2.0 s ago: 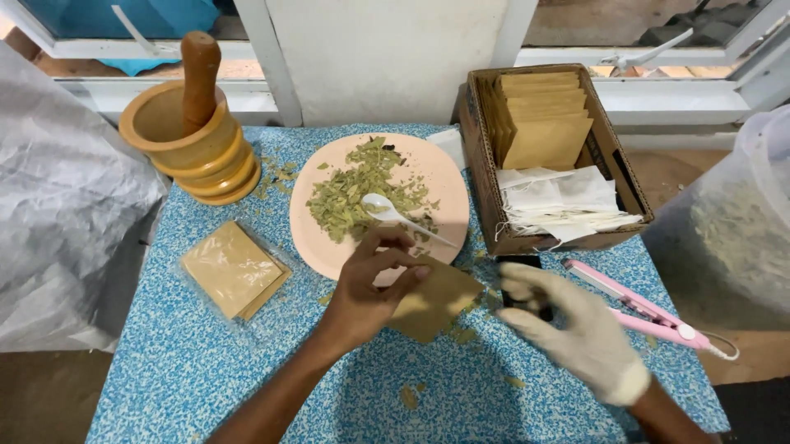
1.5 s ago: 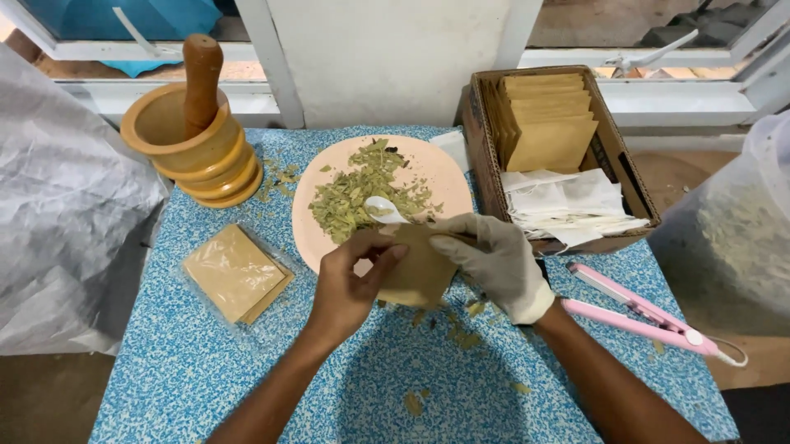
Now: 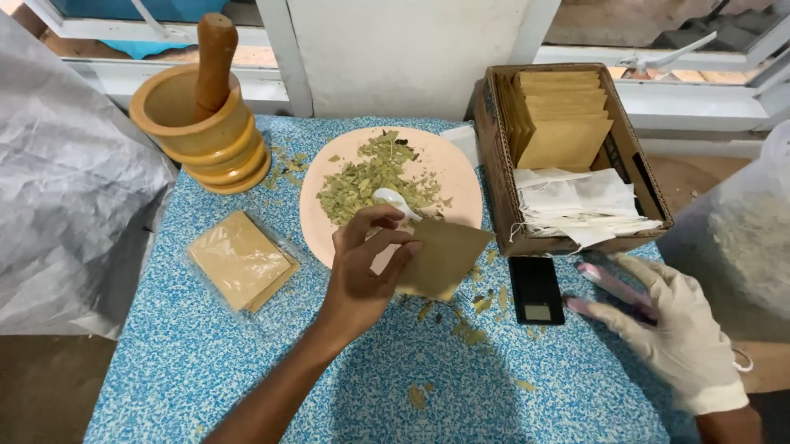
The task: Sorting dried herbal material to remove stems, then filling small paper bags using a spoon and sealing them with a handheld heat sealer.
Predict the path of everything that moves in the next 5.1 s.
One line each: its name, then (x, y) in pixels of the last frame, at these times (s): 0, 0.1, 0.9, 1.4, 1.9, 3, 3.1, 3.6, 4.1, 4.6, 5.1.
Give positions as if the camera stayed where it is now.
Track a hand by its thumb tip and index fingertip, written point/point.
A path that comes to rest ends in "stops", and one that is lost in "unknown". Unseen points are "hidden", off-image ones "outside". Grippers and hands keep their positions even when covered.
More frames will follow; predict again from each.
small brown paper bag: (438, 259) (439, 259) (442, 261) (427, 264) (435, 275) stops
pink handheld heat sealer: (627, 302) (631, 307) (607, 298) (495, 237) (506, 240) (516, 253) (514, 253) (521, 250) (529, 251) (552, 251) (557, 249)
left hand: (416, 249)/(416, 245) (417, 248)/(415, 242) (422, 252)/(419, 246) (415, 250)/(414, 241) (422, 258)/(424, 247) (425, 264)/(426, 246) (424, 263)/(426, 246) (426, 253)/(423, 254) (429, 254)/(426, 255) (430, 271)/(427, 252) (431, 279)/(429, 262)
right hand: (582, 308)/(582, 265) (599, 324)/(633, 256) (566, 314)/(552, 248) (460, 266)/(477, 192) (466, 275)/(458, 212) (480, 280)/(474, 229) (470, 277)/(473, 230) (466, 272)/(482, 232) (470, 271)/(485, 234) (471, 272)/(491, 235) (471, 276)/(471, 233)

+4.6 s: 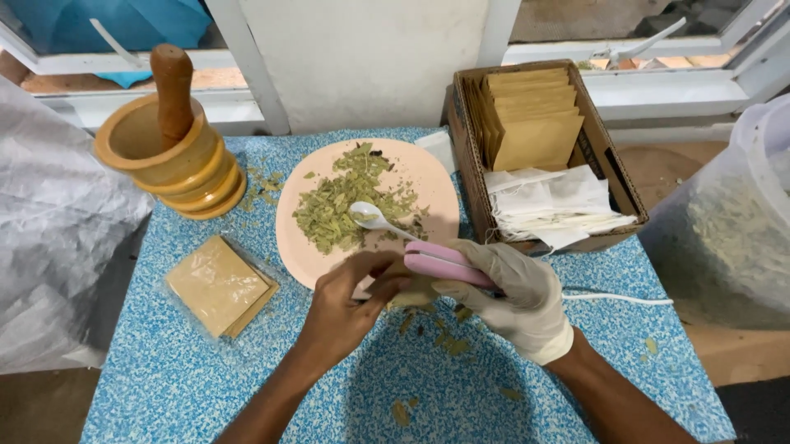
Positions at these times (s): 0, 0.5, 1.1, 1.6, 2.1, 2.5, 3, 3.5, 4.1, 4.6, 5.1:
left hand: (402, 282)/(398, 263) (404, 290)/(402, 273) (420, 304)/(411, 258) (415, 303)/(407, 259) (418, 301)/(406, 258) (418, 302)/(406, 261) (421, 299)/(409, 258) (403, 276)/(408, 264) (395, 273)/(403, 264) (395, 272)/(403, 263) (396, 265)/(406, 266)
right hand: (439, 281)/(455, 243) (436, 287)/(433, 243) (436, 300)/(431, 254) (435, 290)/(442, 246) (440, 292)/(451, 248) (440, 288)/(446, 243) (438, 289)/(450, 245) (443, 281)/(450, 237) (441, 277)/(449, 236) (442, 282)/(451, 237) (433, 276)/(445, 240)

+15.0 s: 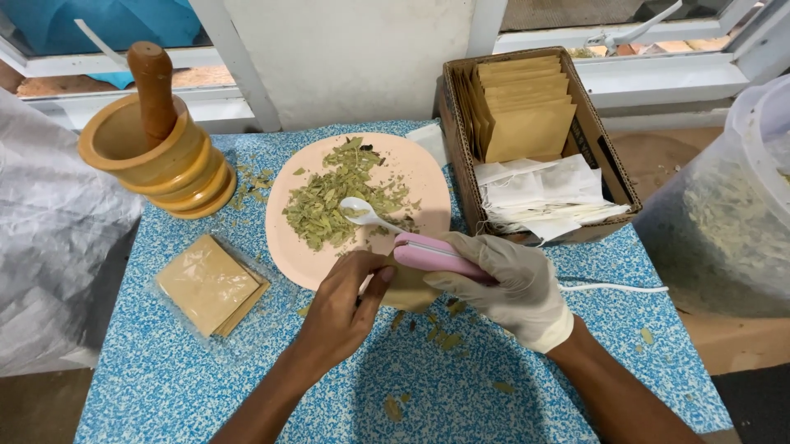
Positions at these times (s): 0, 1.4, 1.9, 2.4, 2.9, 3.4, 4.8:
pink handheld heat sealer: (456, 260) (455, 260) (454, 261) (452, 264) (453, 263) (452, 262) (543, 258)
right hand: (431, 282)/(433, 234) (431, 280)/(429, 246) (431, 280)/(432, 241) (430, 288)/(441, 237) (434, 279)/(444, 240) (418, 277)/(427, 233) (510, 289)/(519, 201)

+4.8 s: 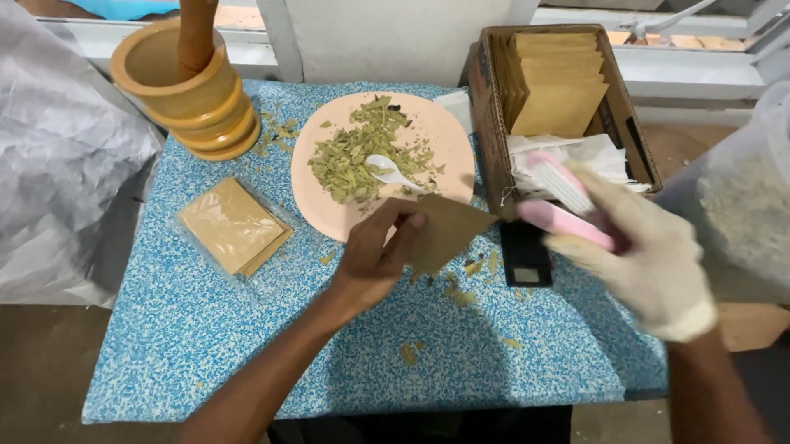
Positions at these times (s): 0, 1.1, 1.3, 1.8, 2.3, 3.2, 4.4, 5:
small brown paper bag: (444, 231) (498, 203) (566, 102) (616, 42) (600, 70) (566, 102) (572, 107) (572, 105)
pink handheld heat sealer: (586, 220) (612, 293) stops
left hand: (416, 222)/(423, 225) (469, 193)/(476, 187) (535, 106)/(551, 83) (604, 39)/(601, 33) (574, 64)/(587, 48) (540, 90)/(555, 78) (546, 136)/(537, 135) (541, 122)/(532, 136)
right hand: (551, 246)/(565, 166) (564, 249)/(594, 140) (548, 138)/(526, 44) (594, 57)/(589, 55) (624, 71)/(618, 69) (590, 97)/(578, 94) (571, 154)/(569, 148) (560, 148)/(552, 145)

